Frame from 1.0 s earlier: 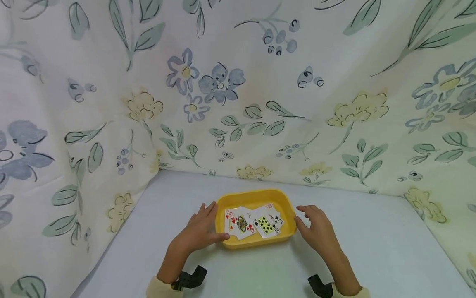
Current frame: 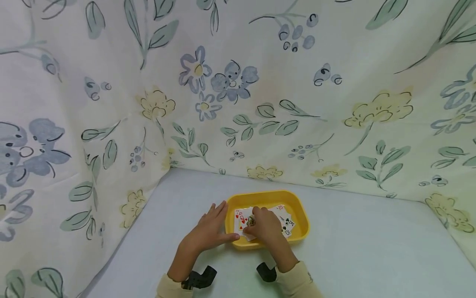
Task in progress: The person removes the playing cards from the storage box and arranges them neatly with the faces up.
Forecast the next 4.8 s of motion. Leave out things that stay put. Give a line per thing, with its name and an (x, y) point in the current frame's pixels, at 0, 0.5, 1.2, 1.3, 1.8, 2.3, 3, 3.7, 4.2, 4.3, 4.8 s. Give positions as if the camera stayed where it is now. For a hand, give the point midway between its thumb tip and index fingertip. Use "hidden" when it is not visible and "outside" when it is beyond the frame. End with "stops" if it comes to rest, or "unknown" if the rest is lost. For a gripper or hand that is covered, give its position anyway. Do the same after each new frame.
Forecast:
queen of hearts card: (251, 222) (250, 224) (248, 225) (247, 224) (252, 218) (273, 207) (321, 203) (319, 214) stops
right hand: (249, 226) (247, 226) (249, 229) (250, 226) (256, 218) (279, 210) (326, 205) (325, 215) (327, 220) stops

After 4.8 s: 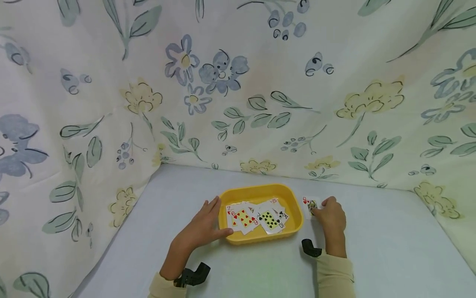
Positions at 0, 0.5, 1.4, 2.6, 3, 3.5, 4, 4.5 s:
six of hearts card: (245, 219) (245, 219) (245, 219) (240, 220) (243, 224) (248, 216) (257, 209) (277, 200)
right hand: (320, 211) (319, 202) (257, 204) (245, 228) (250, 220) (257, 216) (267, 210) (287, 204)

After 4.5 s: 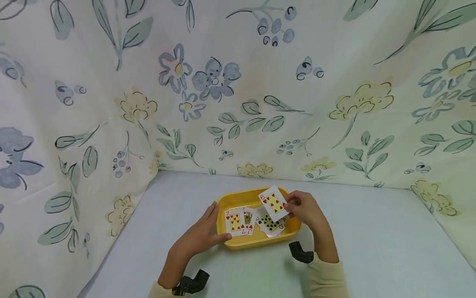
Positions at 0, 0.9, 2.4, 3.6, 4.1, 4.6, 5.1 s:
six of hearts card: (274, 203) (316, 200) (336, 213) hidden (336, 214) stops
right hand: (285, 207) (328, 205) (352, 216) (326, 197) (277, 197) (240, 216) (235, 226)

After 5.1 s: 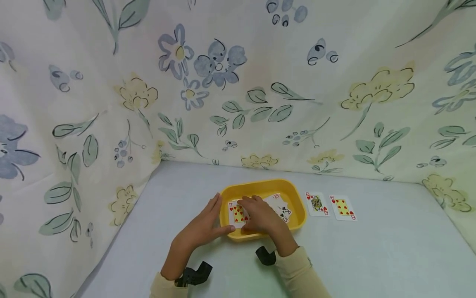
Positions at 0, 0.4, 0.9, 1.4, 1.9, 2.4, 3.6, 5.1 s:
seven of hearts card: (237, 214) (237, 213) (238, 213) (236, 213) (243, 215) (248, 213) (279, 198) (352, 199)
right hand: (238, 218) (238, 216) (237, 215) (237, 210) (245, 209) (250, 207) (282, 189) (365, 191)

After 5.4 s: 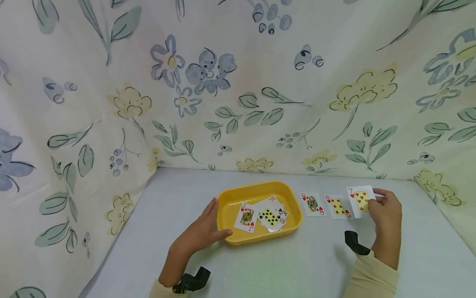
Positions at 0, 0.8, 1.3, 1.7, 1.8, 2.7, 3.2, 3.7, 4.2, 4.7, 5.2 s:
seven of hearts card: (362, 200) (369, 208) (364, 205) stops
right hand: (378, 196) (389, 205) (384, 204) (380, 206) (379, 206) (377, 207) (377, 197) (277, 187) (250, 214) (247, 219) (240, 211)

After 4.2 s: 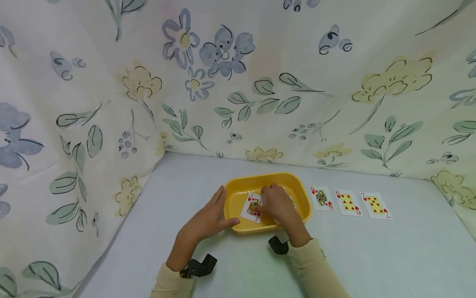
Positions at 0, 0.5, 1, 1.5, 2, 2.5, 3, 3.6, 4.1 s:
jack of hearts card: (254, 207) (253, 207) (247, 206) (250, 202) (263, 192) (285, 180) (306, 174) (393, 195) (403, 207)
right hand: (257, 205) (254, 209) (247, 201) (251, 191) (268, 188) (292, 179) (318, 178) (404, 201) (418, 216)

